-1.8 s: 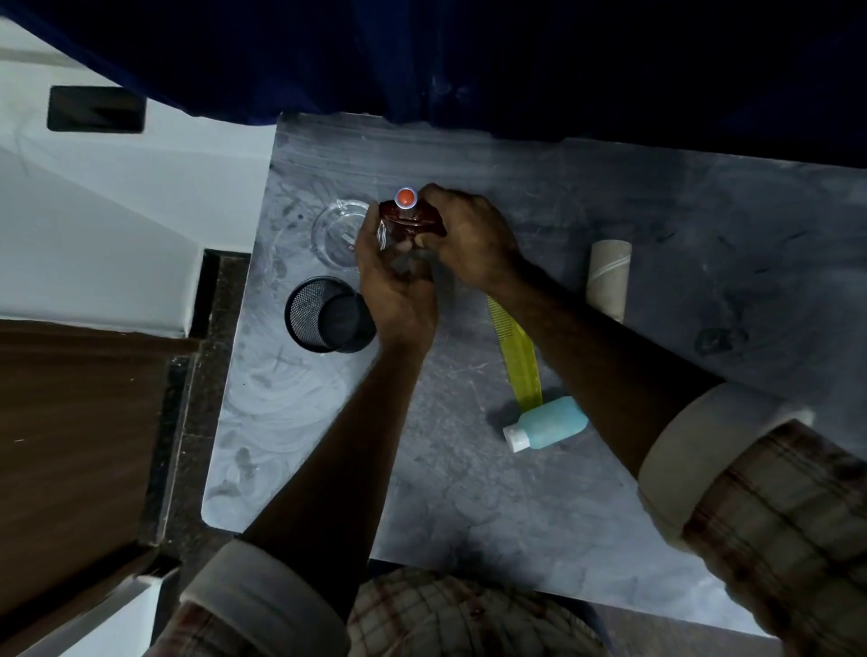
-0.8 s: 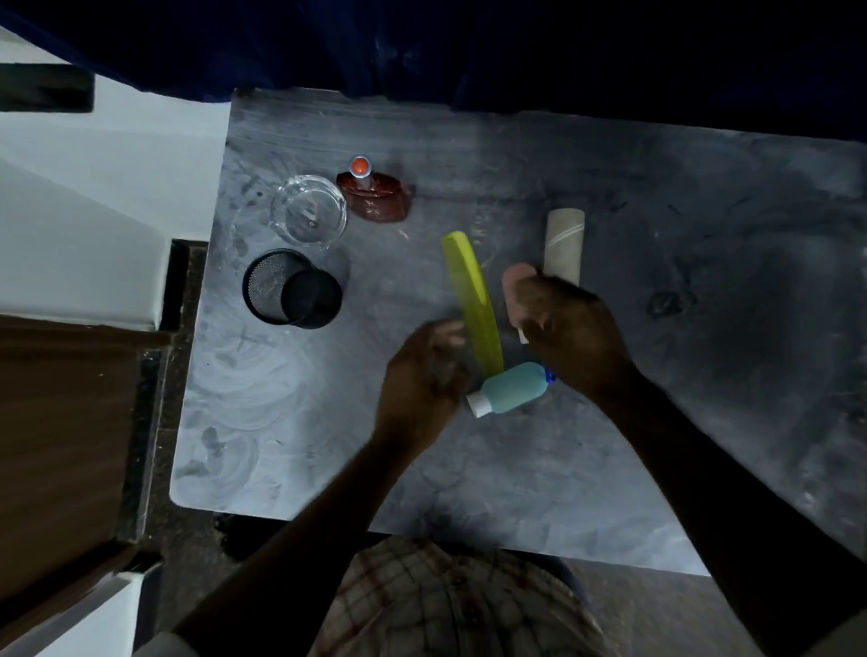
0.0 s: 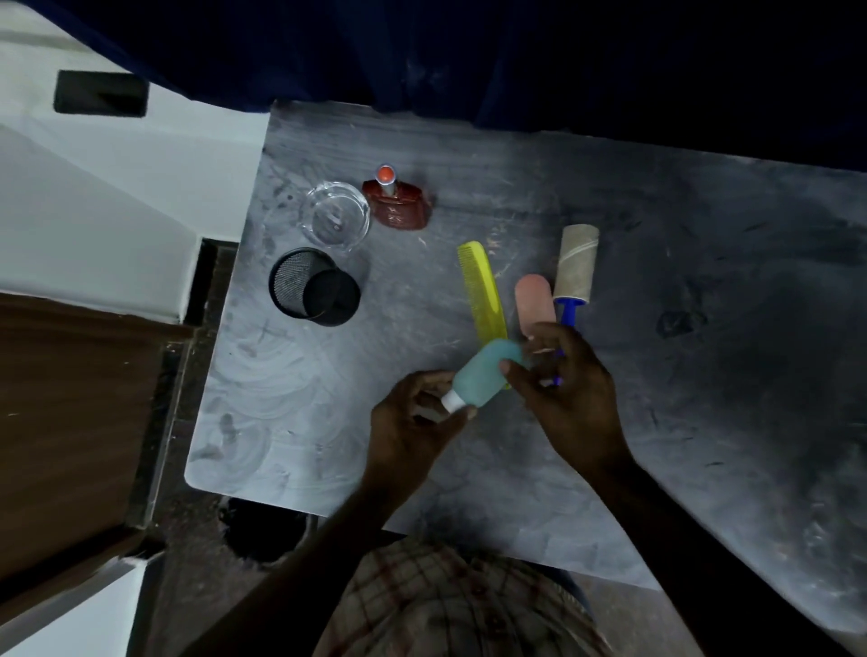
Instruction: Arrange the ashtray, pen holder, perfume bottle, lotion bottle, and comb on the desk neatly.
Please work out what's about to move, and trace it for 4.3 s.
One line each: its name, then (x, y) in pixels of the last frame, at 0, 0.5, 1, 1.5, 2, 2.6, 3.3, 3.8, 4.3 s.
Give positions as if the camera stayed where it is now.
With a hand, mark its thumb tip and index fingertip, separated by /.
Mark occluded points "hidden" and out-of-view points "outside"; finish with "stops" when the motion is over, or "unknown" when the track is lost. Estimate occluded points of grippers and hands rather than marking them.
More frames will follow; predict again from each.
light blue lotion bottle: (484, 375) (415, 271) (397, 256) (398, 257) (395, 256) stops
left hand: (468, 410)/(448, 379) (421, 308)/(395, 273) (423, 302)/(381, 264) (423, 294)/(380, 260) (425, 287)/(379, 257) (423, 288)/(379, 256) (481, 369)/(480, 338) (542, 318)/(527, 314) (559, 311)/(539, 324)
right hand: (503, 364)/(530, 333) (421, 284)/(426, 257) (408, 268)/(407, 239) (411, 268)/(408, 241) (408, 266)/(408, 242) (403, 268)/(402, 242) (567, 315)/(562, 316) (563, 322)/(568, 327) (569, 333)/(563, 337)

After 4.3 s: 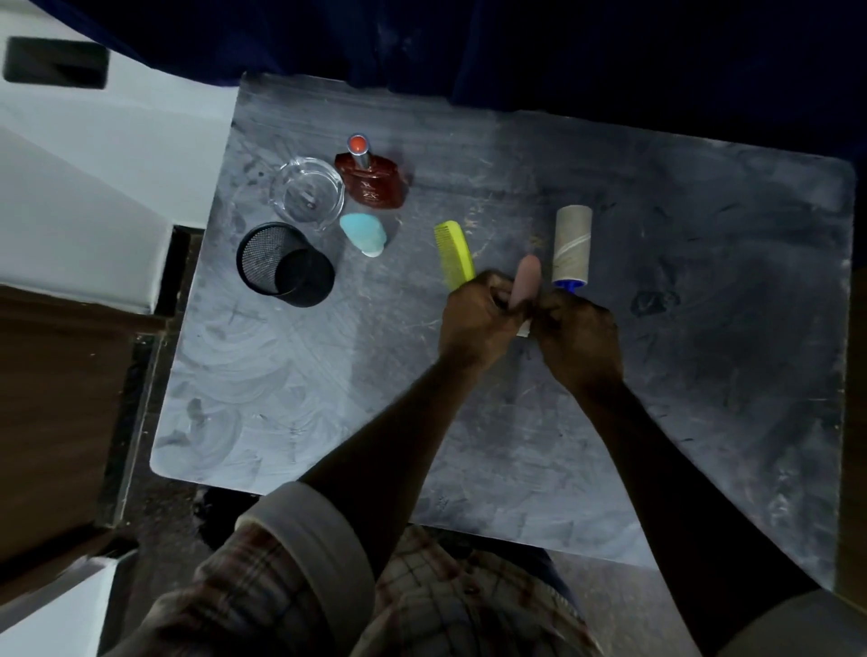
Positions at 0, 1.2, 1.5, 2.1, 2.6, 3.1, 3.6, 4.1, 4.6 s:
pink lotion bottle: (524, 289) (358, 278) (363, 285) stops
yellow comb: (458, 265) (458, 265) (458, 265) (458, 265) (458, 265) (455, 295) (453, 293) (456, 296) (441, 262)
left hand: (536, 289)/(516, 303) (359, 294)/(336, 279) (364, 299)/(343, 280) (366, 300)/(341, 281) (367, 330)/(333, 304) (423, 354)/(424, 337) (465, 342)/(451, 317) (461, 346)/(446, 317) (427, 327)/(425, 324)
right hand: (546, 311)/(540, 315) (377, 283)/(379, 275) (380, 289)/(382, 280) (379, 293)/(378, 275) (436, 271)/(439, 240) (461, 278)/(468, 255) (447, 286)/(471, 257) (454, 278)/(473, 262) (461, 237)/(461, 244)

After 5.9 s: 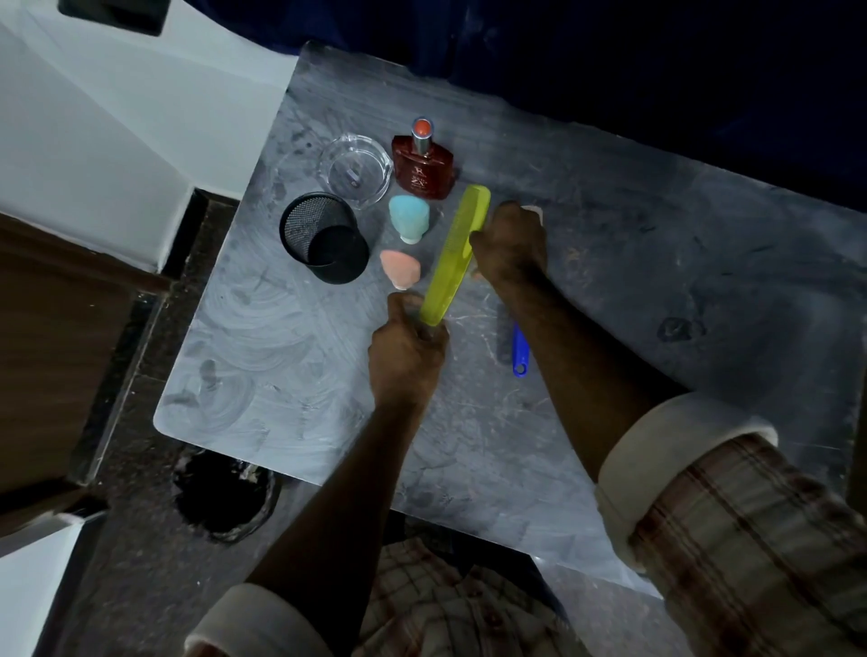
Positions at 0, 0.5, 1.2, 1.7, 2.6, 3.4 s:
lint roller with blue handle: (520, 339) (552, 284) (571, 298) (557, 291) (534, 283) (543, 289)
left hand: (441, 317)/(416, 301) (546, 342)/(512, 336) (528, 359)/(508, 353) (501, 353)/(492, 328) (488, 348)/(479, 310) (489, 343)/(474, 303)
right hand: (482, 230)/(497, 225) (537, 288)/(562, 296) (516, 329)/(526, 335) (496, 320)/(502, 322) (489, 300)/(494, 306) (504, 301)/(518, 305)

